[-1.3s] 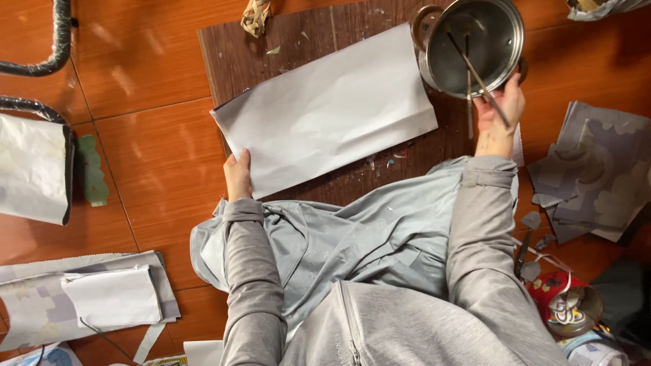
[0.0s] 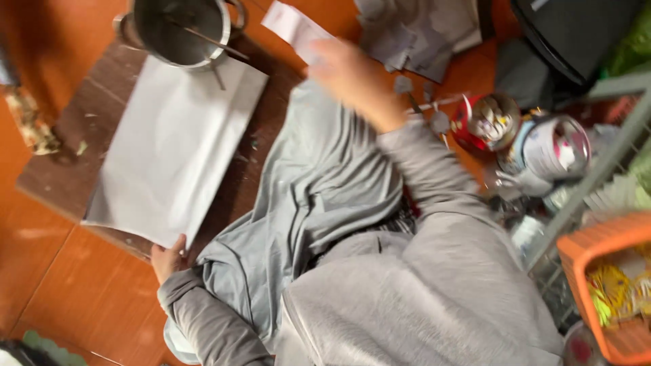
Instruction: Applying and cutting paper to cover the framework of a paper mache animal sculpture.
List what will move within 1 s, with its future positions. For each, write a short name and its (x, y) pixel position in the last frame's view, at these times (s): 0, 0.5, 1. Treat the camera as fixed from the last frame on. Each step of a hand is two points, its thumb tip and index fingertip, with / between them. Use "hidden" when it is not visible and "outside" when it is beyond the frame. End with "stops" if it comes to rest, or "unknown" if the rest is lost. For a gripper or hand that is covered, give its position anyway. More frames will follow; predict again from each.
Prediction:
black-handled scissors: (419, 108) (428, 113) (294, 184)
left hand: (183, 232)/(171, 228) (183, 223)/(172, 218) (196, 167)/(187, 159)
right hand: (312, 72)/(312, 50) (424, 139)/(431, 119) (319, 196)/(307, 179)

